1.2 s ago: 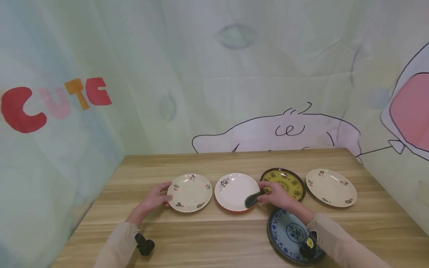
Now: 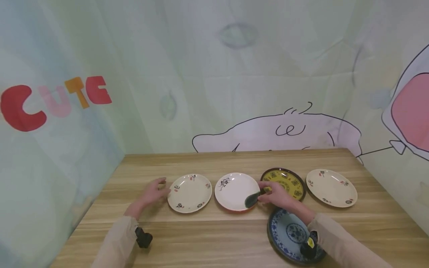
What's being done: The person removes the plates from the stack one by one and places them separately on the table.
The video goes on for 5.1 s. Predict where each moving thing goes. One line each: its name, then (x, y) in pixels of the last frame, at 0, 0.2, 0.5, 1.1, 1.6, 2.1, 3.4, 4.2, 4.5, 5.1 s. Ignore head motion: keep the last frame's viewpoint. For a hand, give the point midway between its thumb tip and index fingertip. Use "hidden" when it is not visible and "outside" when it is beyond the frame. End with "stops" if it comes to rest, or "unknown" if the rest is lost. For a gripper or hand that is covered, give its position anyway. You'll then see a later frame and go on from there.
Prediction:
white plate with green leaf design: (237, 191) (237, 191) (237, 191) (237, 191) (238, 191) (237, 191) (233, 191) (219, 186) (201, 181) (166, 181)
left hand: (162, 183) (163, 174) (185, 176) (209, 185) (211, 186) (212, 188) (206, 182) (193, 178) (173, 175) (137, 180)

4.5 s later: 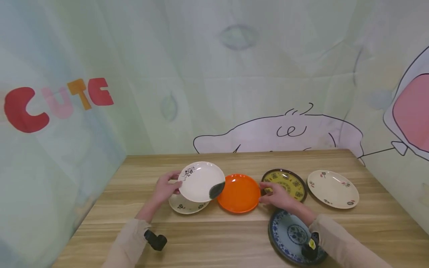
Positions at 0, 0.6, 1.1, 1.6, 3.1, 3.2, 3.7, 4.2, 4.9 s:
white plate with green leaf design: (202, 182) (167, 182) (152, 186) (143, 192) (147, 195) stops
left hand: (174, 176) (139, 181) (125, 184) (117, 192) (121, 200) (121, 200) (119, 192) (177, 184) (207, 188)

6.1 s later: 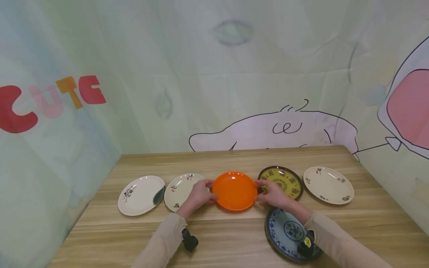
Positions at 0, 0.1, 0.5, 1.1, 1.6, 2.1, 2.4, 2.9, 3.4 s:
orange plate: (235, 191) (235, 191) (233, 191) (220, 195) (196, 209) (185, 232) (182, 239) stops
left hand: (209, 188) (209, 188) (208, 187) (194, 189) (172, 198) (163, 213) (164, 220) stops

